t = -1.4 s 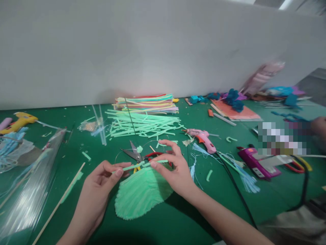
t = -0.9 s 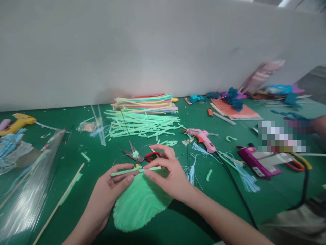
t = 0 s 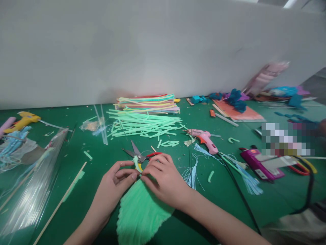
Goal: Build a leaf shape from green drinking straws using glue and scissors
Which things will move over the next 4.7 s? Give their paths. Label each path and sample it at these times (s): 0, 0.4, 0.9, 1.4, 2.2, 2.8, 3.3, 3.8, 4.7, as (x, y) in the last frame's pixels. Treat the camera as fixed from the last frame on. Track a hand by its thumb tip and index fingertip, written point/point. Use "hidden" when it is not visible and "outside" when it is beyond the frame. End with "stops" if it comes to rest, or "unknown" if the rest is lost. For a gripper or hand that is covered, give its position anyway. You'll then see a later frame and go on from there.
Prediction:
green fuzzy leaf on a wire stem: (143, 212) (142, 212) (143, 216) (145, 219) (146, 219) (144, 223) (149, 226) (154, 231) (164, 238)
short green pipe cleaner: (138, 169) (137, 170) (138, 171) (140, 168) (142, 171) (140, 175) (137, 185) (142, 193) (149, 216)
left hand: (137, 172)/(133, 165) (140, 175)/(134, 167) (141, 178)/(134, 174) (144, 181)/(138, 174) (144, 180)/(134, 174) (144, 188)/(131, 177) (137, 191)/(136, 161) (139, 195)/(140, 198) (131, 216)/(137, 225)
right hand: (142, 177)/(143, 176) (143, 175)/(142, 175) (145, 180)/(140, 174) (148, 181)/(138, 175) (150, 176)/(148, 177) (143, 188)/(138, 188) (145, 188)/(143, 186) (146, 191)/(148, 190) (163, 210)/(154, 213)

